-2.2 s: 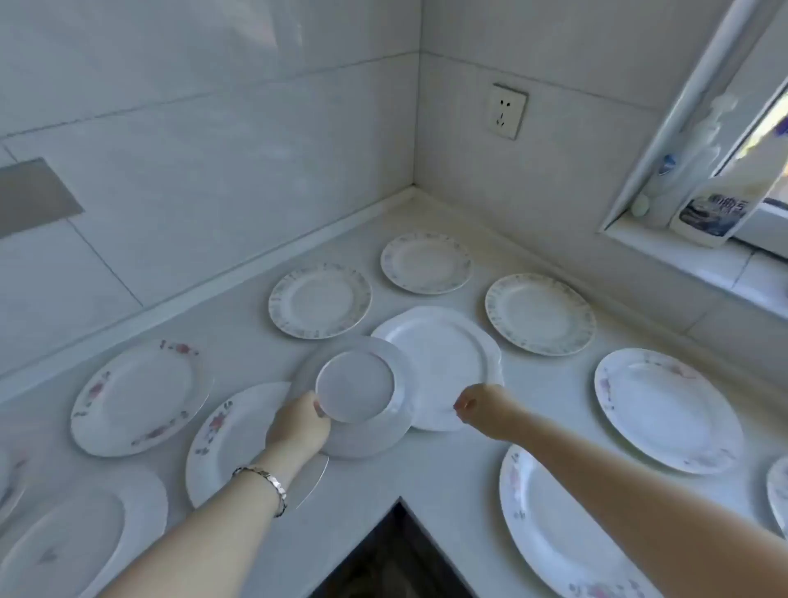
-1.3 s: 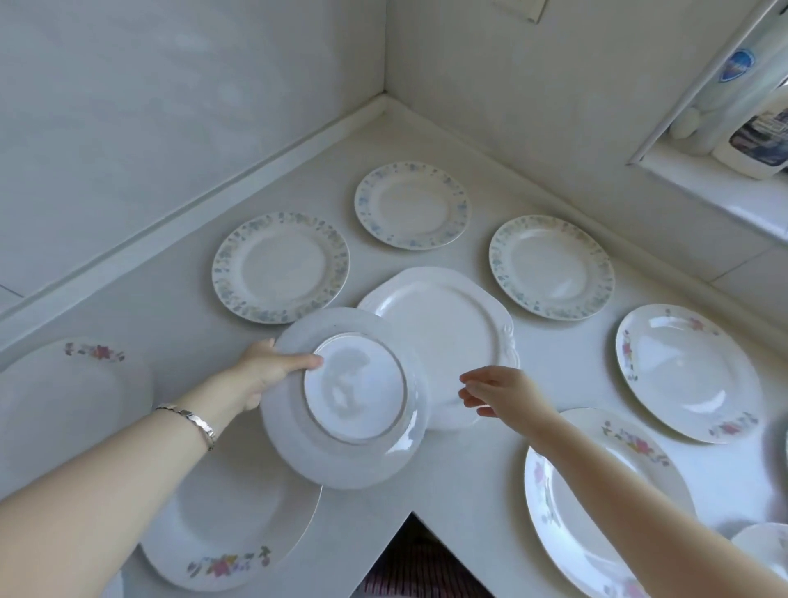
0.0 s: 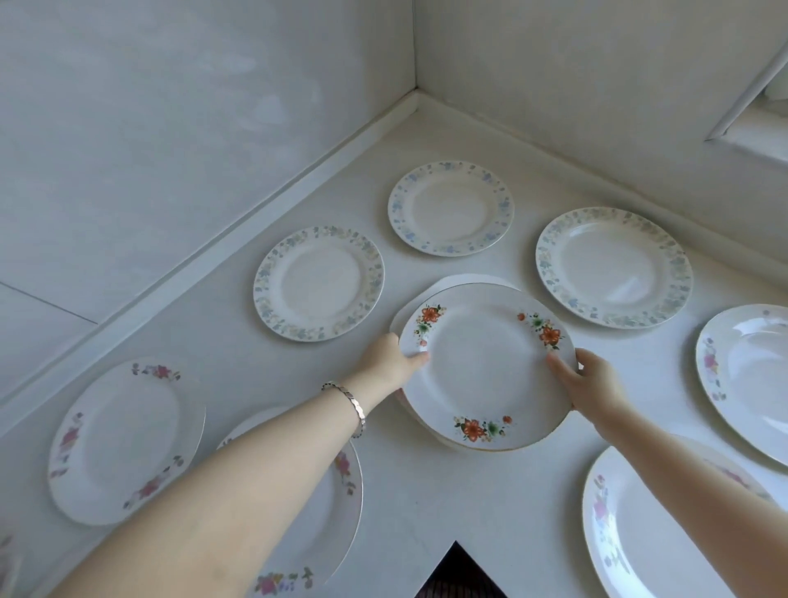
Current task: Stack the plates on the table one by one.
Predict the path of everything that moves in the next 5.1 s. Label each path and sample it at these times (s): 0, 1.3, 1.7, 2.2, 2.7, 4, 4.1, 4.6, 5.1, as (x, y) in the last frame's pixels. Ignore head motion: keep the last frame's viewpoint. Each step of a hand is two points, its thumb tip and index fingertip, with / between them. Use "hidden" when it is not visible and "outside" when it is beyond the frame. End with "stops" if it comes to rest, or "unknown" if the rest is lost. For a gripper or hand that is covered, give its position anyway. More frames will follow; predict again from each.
white plate with orange flowers: (486, 366) (483, 360) (487, 387) (488, 388) (480, 411) hidden hidden hidden hidden
plate with blue-green floral rim: (613, 268) (613, 268) (613, 268) (611, 267) (547, 325) (484, 387) (484, 388) (483, 388) hidden
plate with blue-green floral rim: (319, 282) (319, 282) (319, 282) (319, 282) (319, 282) (319, 282) (318, 284) (334, 280) (492, 388)
left hand: (428, 353)/(403, 353) (420, 352)/(385, 348) (420, 380)/(392, 371) (425, 357)/(397, 353) (431, 296)/(443, 314) (356, 326)/(339, 337) (332, 313)/(333, 319) (325, 328)/(328, 315) (413, 391)/(421, 376)
right hand: (546, 354)/(546, 362) (563, 341)/(560, 364) (569, 375)/(573, 406) (614, 312)/(606, 308) (612, 377)/(602, 361) (557, 394)/(564, 382) (563, 395)/(566, 382) (563, 392)/(580, 364) (569, 381)/(571, 365)

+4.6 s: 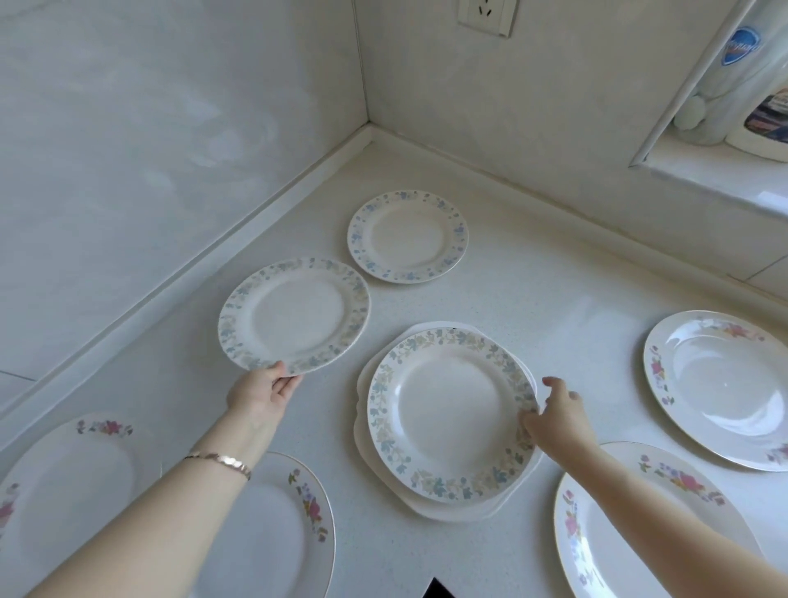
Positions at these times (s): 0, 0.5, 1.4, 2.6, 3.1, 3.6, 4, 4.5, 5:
plate with blue-green floral rim: (294, 316) (458, 415) (455, 415) (457, 422) hidden hidden hidden hidden hidden
plate with blue floral rim: (408, 235) (408, 235) (408, 235) (430, 245) (470, 413) (453, 421) (456, 414) (457, 414) (463, 406)
left hand: (287, 367)/(290, 353) (379, 426)/(387, 410) (384, 401)/(367, 409) (396, 326)/(371, 324) (383, 396)/(376, 404) (371, 411)/(358, 393) (375, 385)/(371, 373) (369, 387)/(358, 370) (197, 546)/(199, 515)
right hand: (527, 410)/(541, 381) (530, 400)/(531, 384) (522, 406)/(529, 393) (473, 273)/(471, 268) (556, 408)/(544, 409) (543, 425)/(537, 446) (524, 394)/(527, 377) (520, 398)/(528, 377) (320, 511)/(335, 519)

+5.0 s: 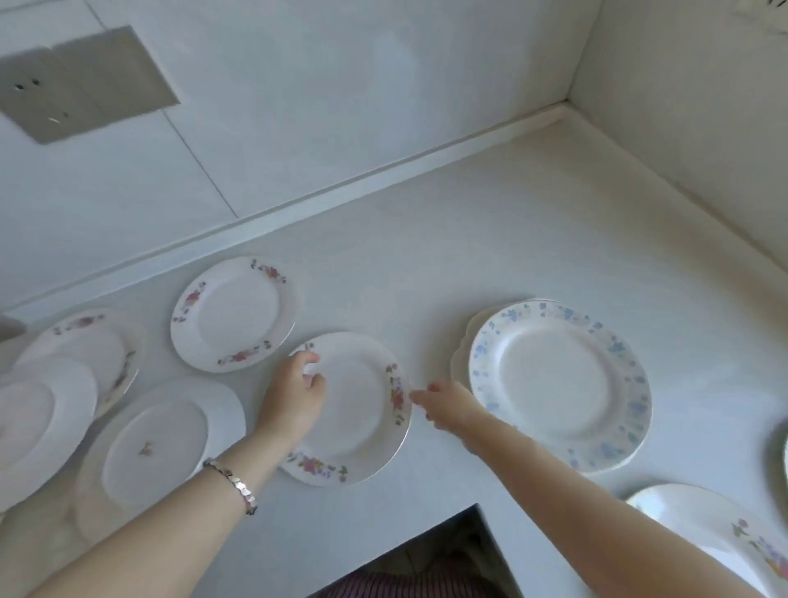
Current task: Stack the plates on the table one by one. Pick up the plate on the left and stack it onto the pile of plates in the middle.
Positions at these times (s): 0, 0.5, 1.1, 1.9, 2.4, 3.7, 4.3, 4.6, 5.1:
white plate with pink flowers: (342, 408) (347, 403) (351, 430) (367, 457) (395, 412) (559, 391) (577, 387) hidden hidden
white plate with pink flowers: (158, 454) (158, 454) (140, 463) (104, 472) (143, 392) (360, 345) (441, 364) (528, 374) (552, 386)
left hand: (315, 374)/(320, 356) (188, 428)/(195, 413) (214, 464)/(218, 410) (155, 454)/(169, 403) (110, 360)/(136, 309) (302, 316)/(305, 296) (369, 329)/(375, 309) (452, 331)/(442, 329) (496, 359)/(473, 359)
right hand: (410, 397)/(418, 410) (392, 398)/(394, 402) (395, 403)/(397, 403) (410, 417)/(412, 416) (456, 387)/(459, 391) (625, 427)/(618, 440) (561, 371)/(554, 358) (612, 377)/(619, 355) (626, 383)/(639, 363)

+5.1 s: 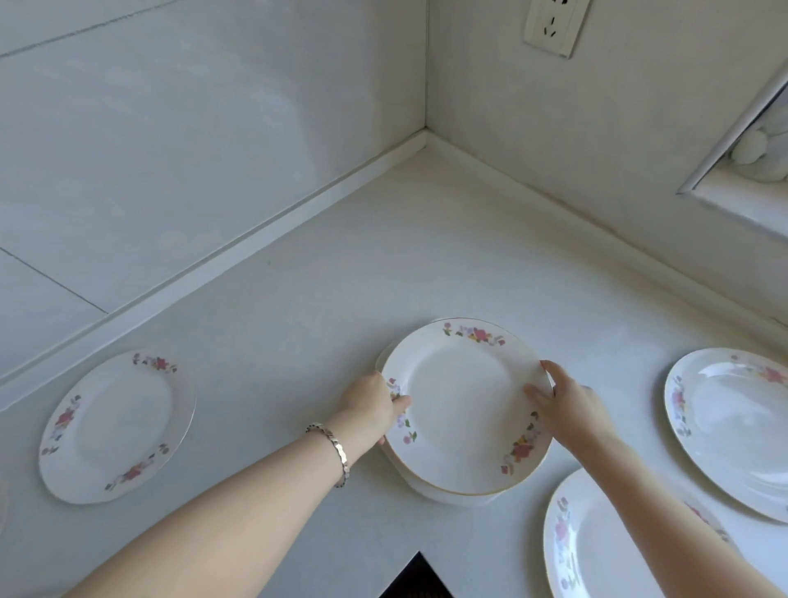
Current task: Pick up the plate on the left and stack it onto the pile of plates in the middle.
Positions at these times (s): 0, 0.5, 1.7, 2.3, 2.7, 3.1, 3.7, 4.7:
white plate with pink flowers: (465, 406) (467, 405) (401, 404) stops
plate with blue floral rim: outside outside outside outside outside outside (511, 446) (490, 418)
white plate with pink flowers: outside outside outside outside outside outside (335, 348) (376, 344)
left hand: (406, 395)/(386, 400) (394, 385)/(384, 375) outside outside outside outside (249, 437)/(244, 446) (307, 402)/(298, 412)
right hand: (527, 383)/(536, 359) (519, 374)/(532, 360) outside/(109, 574) outside (105, 565)/(101, 580) (175, 517)/(166, 538) (600, 421)/(603, 433) (567, 409)/(561, 424)

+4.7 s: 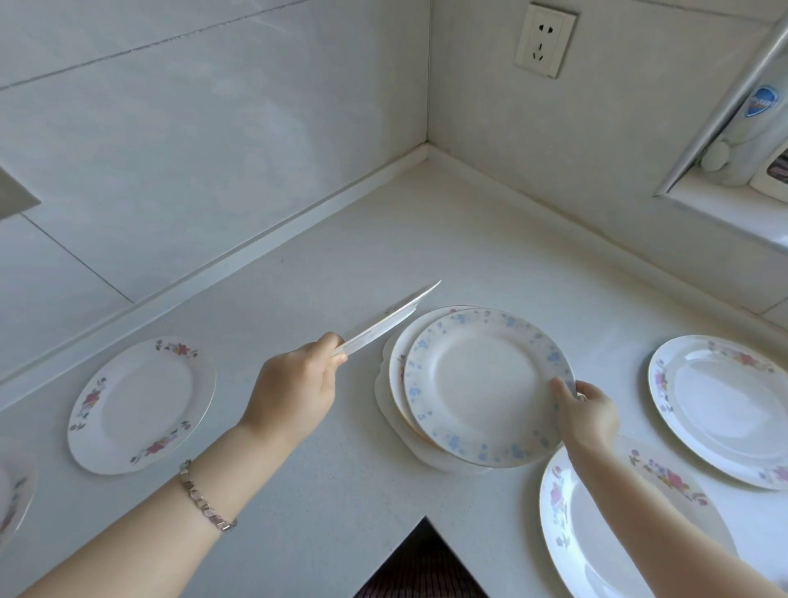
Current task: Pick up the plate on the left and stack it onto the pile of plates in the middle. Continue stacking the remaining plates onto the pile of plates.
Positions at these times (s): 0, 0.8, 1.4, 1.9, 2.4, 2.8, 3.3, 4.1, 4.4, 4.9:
plate with blue floral rim: (489, 387) (471, 427) (471, 427) hidden hidden hidden hidden hidden hidden hidden
white plate with pink flowers: (387, 321) (436, 350) (493, 383) (468, 375) (469, 375) (467, 394) stops
white plate with pink flowers: (11, 491) (11, 491) (11, 491) (11, 491) (11, 491) (11, 491) (11, 491) outside outside outside
left hand: (329, 361)/(321, 369) (389, 364)/(395, 373) (424, 365)/(402, 374) (408, 358)/(391, 365) (391, 341)/(395, 332) (385, 350)/(375, 335) (126, 539)/(137, 536) outside outside outside
right hand: (558, 381)/(553, 396) (510, 342)/(498, 343) (558, 379)/(558, 384) (527, 380)/(548, 400) (535, 353)/(531, 345) (512, 358)/(520, 336) (265, 454)/(262, 454) (88, 507)/(82, 519) (132, 451)/(146, 458) (168, 416)/(168, 419)

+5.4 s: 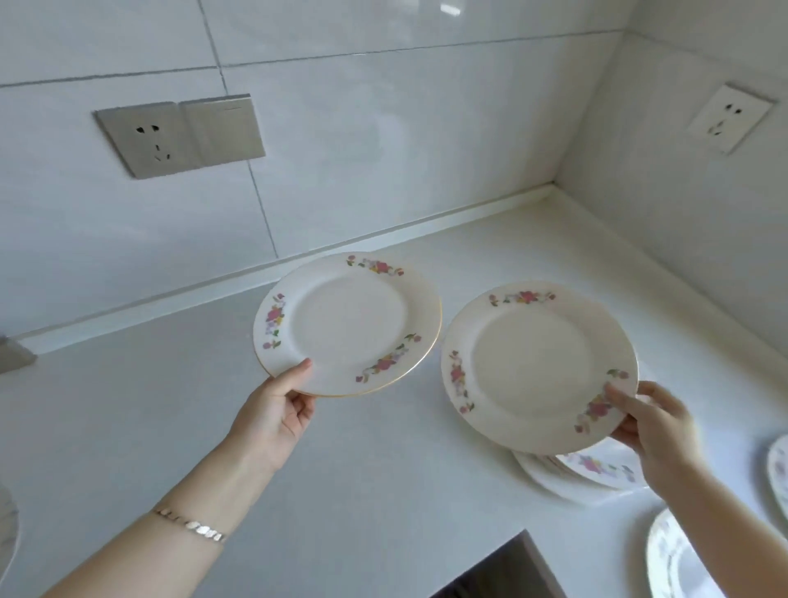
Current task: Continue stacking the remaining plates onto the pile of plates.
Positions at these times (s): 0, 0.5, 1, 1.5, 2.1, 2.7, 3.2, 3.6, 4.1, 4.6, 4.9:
white plate with pink flowers: (539, 366) (651, 412) (626, 409) (633, 454) (633, 454) hidden hidden hidden hidden hidden hidden
white plate with pink flowers: (347, 323) (476, 324) (481, 319) (557, 359) (586, 427) (584, 413) (588, 399) stops
plate with blue floral rim: outside outside outside outside outside outside outside outside outside outside (205, 431)
left hand: (312, 366)/(307, 360) (477, 356)/(475, 348) (485, 346)/(481, 338) (535, 374)/(535, 362) (555, 412)/(547, 415) (544, 362)/(530, 353) (522, 362)/(511, 359) (239, 462)/(251, 469) outside outside (84, 474)/(83, 462)
right hand: (605, 392)/(614, 393) (707, 448)/(720, 456) (679, 442)/(673, 460) (684, 374)/(664, 382) (678, 441)/(682, 441) (674, 405)/(679, 397) (633, 382)/(627, 369) (376, 400)/(362, 402) (134, 492)/(106, 505) (194, 477)/(180, 484) (319, 387)/(305, 395)

